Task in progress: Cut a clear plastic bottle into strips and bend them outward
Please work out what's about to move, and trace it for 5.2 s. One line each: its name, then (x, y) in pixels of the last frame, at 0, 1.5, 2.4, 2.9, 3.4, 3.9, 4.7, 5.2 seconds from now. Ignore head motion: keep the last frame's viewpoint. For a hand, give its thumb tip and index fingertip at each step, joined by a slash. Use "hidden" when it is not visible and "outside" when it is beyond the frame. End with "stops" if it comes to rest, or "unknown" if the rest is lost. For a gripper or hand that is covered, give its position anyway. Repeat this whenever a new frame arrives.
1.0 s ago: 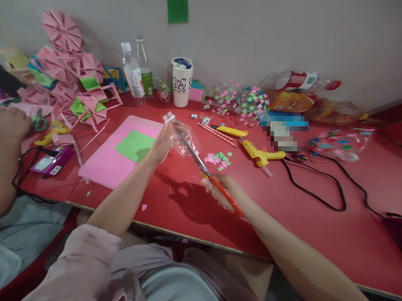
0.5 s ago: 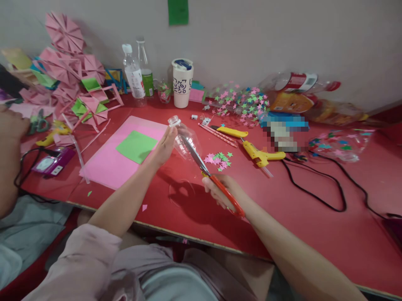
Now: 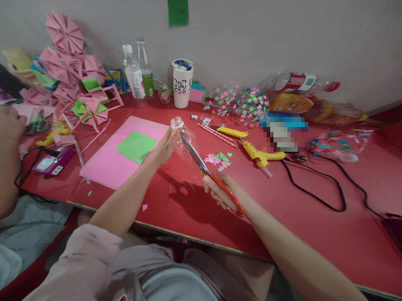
clear plastic bottle top section: (183, 139) (181, 138) (171, 132) (174, 134) (184, 155) (196, 145) (202, 155) (200, 151)
scissors with red and yellow handles: (209, 175) (207, 175) (209, 176) (211, 174) (209, 165) (233, 155) (232, 157) (229, 159)
left hand: (177, 127)/(185, 130) (172, 122)/(180, 126) (155, 113)/(171, 120) (163, 119)/(170, 119) (181, 126)/(179, 130) (176, 129)/(172, 128) (200, 147)/(197, 137) (197, 146)/(194, 139)
right hand: (197, 174)/(208, 190) (196, 175)/(205, 192) (197, 182)/(210, 191) (196, 176)/(217, 185) (209, 172)/(218, 169) (215, 157)/(222, 171) (217, 163)/(218, 165) (213, 165)/(216, 170)

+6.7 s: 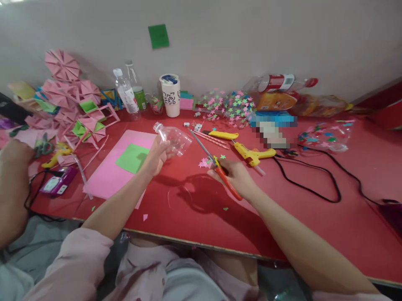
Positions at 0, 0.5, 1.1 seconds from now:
clear plastic bottle top section: (174, 140) (166, 139) (167, 138)
scissors with red and yellow handles: (216, 165) (206, 179) (207, 179)
left hand: (171, 139)/(168, 132) (165, 140)/(163, 128) (168, 144)/(160, 125)
right hand: (204, 169)/(216, 173) (196, 188)/(211, 191) (198, 188)/(213, 191)

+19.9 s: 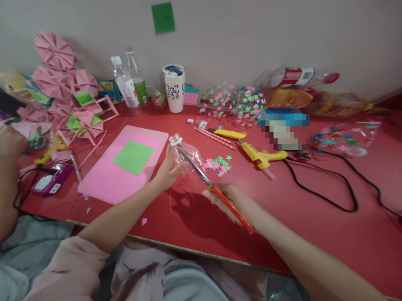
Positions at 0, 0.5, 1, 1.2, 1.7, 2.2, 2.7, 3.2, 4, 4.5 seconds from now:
clear plastic bottle top section: (187, 156) (184, 153) (167, 141) (166, 141) (165, 141) (178, 147) (203, 155) (203, 153) (166, 130) (177, 136)
scissors with red and yellow handles: (212, 186) (213, 184) (213, 184) (212, 183) (213, 183) (216, 175) (232, 161) (237, 156) (215, 182) (213, 183)
left hand: (184, 159)/(180, 143) (183, 156)/(177, 137) (154, 129)/(165, 131) (152, 129)/(163, 132) (152, 130)/(161, 131) (180, 148)/(172, 135) (195, 162)/(189, 141) (197, 168)/(195, 163) (168, 138)/(162, 138) (179, 147)/(175, 151)
right hand: (197, 192)/(220, 201) (200, 187)/(215, 200) (200, 192)/(220, 197) (200, 191)/(221, 196) (200, 191)/(221, 197) (200, 183)/(218, 189) (211, 168)/(216, 179) (218, 158)/(221, 170) (201, 189)/(215, 192) (199, 190)/(212, 193)

